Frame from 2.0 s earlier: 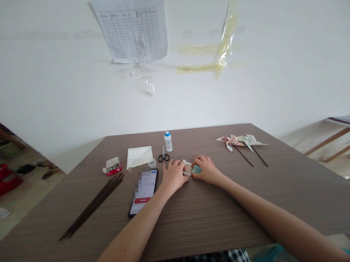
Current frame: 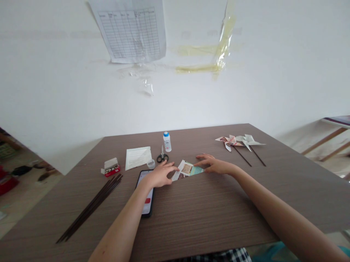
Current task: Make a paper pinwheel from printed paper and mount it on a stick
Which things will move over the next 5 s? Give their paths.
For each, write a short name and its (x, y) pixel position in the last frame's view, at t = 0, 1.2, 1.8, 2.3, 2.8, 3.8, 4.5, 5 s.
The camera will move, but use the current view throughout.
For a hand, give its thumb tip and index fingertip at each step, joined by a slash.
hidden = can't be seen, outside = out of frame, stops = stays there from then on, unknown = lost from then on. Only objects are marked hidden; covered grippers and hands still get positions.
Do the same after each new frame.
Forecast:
left hand: (169, 184)/(179, 172) (169, 182)/(179, 171) (170, 182)/(179, 170) (169, 182)/(178, 168) (170, 182)/(178, 168) (174, 176)/(180, 166) (173, 175)/(180, 168) (176, 175)/(180, 173)
right hand: (203, 173)/(192, 167) (197, 171)/(192, 165) (195, 171)/(191, 167) (196, 171)/(193, 167) (198, 168)/(194, 167) (199, 165)/(196, 166) (196, 163)/(199, 168) (193, 161)/(202, 172)

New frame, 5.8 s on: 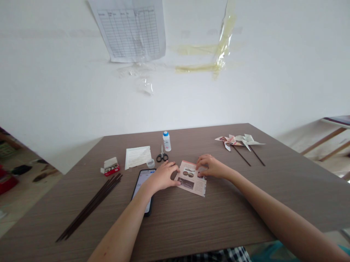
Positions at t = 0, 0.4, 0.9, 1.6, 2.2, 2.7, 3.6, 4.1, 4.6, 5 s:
printed paper square: (191, 178) (190, 178) (189, 177) (187, 173) (187, 172) (188, 171) (192, 179) (191, 179) stops
black-handled scissors: (162, 154) (162, 154) (162, 154) (162, 154) (163, 155) (165, 158) (185, 168) (188, 167) (192, 166) (197, 166)
left hand: (179, 185)/(180, 176) (176, 185)/(179, 174) (174, 183)/(178, 172) (165, 166)/(165, 160) (158, 164)/(162, 163) (161, 165)/(165, 167) (185, 178)/(188, 180) (182, 182)/(185, 165) (180, 180)/(179, 171) (181, 182)/(179, 171)
right hand: (197, 176)/(196, 172) (201, 170)/(197, 170) (201, 171)/(198, 168) (197, 168)/(197, 167) (197, 166)/(196, 166) (197, 164)/(196, 165) (192, 173)/(191, 174) (193, 168)/(196, 172) (200, 167)/(191, 163) (204, 167)/(194, 160)

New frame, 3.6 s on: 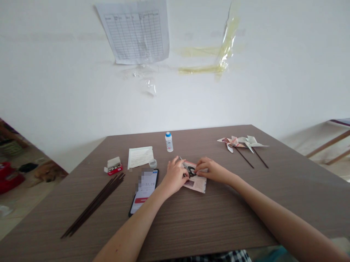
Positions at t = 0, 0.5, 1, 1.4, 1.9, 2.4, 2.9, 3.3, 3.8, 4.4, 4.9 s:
printed paper square: (194, 180) (193, 179) (192, 178) (192, 178) (191, 176) (187, 171) (185, 168) (187, 165) (188, 164) stops
black-handled scissors: (188, 168) (190, 168) (194, 167) (199, 167) (203, 167) (206, 167) (207, 167) (206, 166) (206, 164) (206, 160) (208, 164)
left hand: (186, 178)/(189, 181) (184, 182)/(187, 166) (182, 180)/(181, 171) (183, 183)/(181, 172) (179, 181)/(179, 169) (177, 177)/(178, 169) (178, 175)/(177, 169) (179, 177)/(181, 168) (179, 173)/(182, 172) (182, 177)/(185, 171) (179, 172)/(183, 172)
right hand: (194, 173)/(193, 175) (195, 169)/(198, 173) (202, 168)/(193, 164) (206, 168)/(196, 161) (209, 169)/(202, 166) (210, 171)/(207, 168) (211, 170)/(207, 169) (215, 167)/(206, 165) (212, 168)/(205, 165) (208, 164)/(204, 162) (203, 167)/(203, 169)

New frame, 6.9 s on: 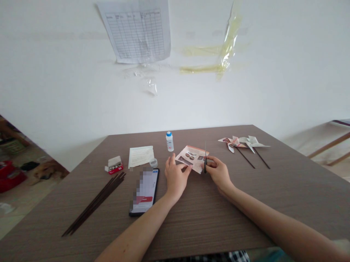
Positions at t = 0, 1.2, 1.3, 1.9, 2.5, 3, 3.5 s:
printed paper square: (192, 158) (191, 152) (187, 152) (178, 146) (181, 144) stops
black-handled scissors: (206, 160) (205, 161) (205, 163) (197, 172) (192, 175) stops
left hand: (188, 166)/(188, 169) (186, 166)/(188, 169) (186, 165)/(187, 167) (178, 158)/(180, 160) (183, 159)/(182, 160) stops
right hand: (198, 164)/(202, 159) (196, 163)/(202, 160) (196, 163)/(201, 161) (191, 175)/(193, 174) (187, 181)/(188, 179) stops

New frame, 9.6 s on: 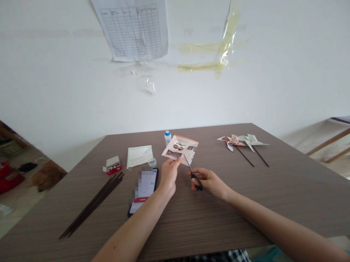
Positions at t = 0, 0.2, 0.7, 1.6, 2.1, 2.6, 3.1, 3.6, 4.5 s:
printed paper square: (180, 149) (181, 149) (182, 148) (181, 148) (182, 149) (182, 149) (182, 149) (182, 150) (191, 164)
black-handled scissors: (192, 174) (193, 174) (193, 173) (193, 174) (193, 174) (193, 174) (193, 174) (193, 177) (207, 158)
left hand: (186, 154)/(182, 159) (186, 154)/(182, 160) (187, 155)/(184, 159) (183, 153)/(178, 156) (183, 152)/(179, 157) (183, 153)/(178, 157) (183, 152)/(178, 157) (182, 153)/(177, 158) (185, 163)/(185, 166)
right hand: (186, 181)/(187, 176) (186, 181)/(187, 176) (187, 180)/(187, 175) (187, 183)/(188, 177) (187, 181)/(188, 176) (187, 181)/(187, 177) (187, 180)/(187, 177) (186, 187)/(189, 180) (205, 164)/(203, 157)

